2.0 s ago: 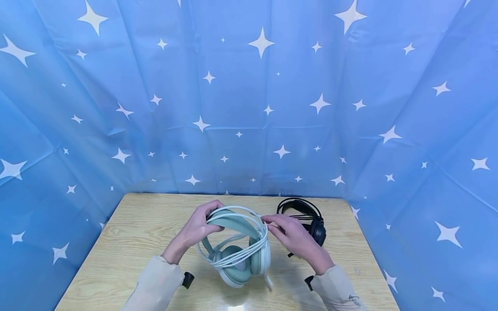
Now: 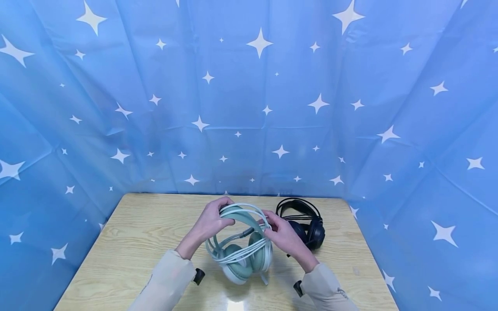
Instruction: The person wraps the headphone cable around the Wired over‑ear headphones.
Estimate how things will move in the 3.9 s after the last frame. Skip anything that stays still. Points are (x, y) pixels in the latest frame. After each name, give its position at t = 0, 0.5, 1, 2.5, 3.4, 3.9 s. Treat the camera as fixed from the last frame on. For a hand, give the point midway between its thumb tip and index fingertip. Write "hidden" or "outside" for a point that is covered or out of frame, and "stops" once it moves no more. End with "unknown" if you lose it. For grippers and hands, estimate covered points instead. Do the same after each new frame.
mint green wired over-ear headphones: (240, 244) (240, 245) (240, 242) (241, 231) (236, 222) (237, 223)
left hand: (240, 217) (241, 217) (241, 216) (223, 202) (217, 225) (221, 227)

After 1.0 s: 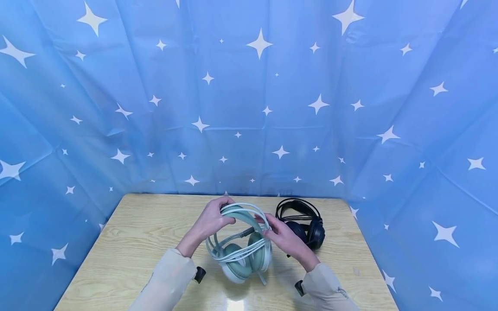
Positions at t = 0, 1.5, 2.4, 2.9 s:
mint green wired over-ear headphones: (240, 243) (241, 231) (236, 222) (237, 223)
left hand: (241, 216) (223, 203) (217, 225) (221, 228)

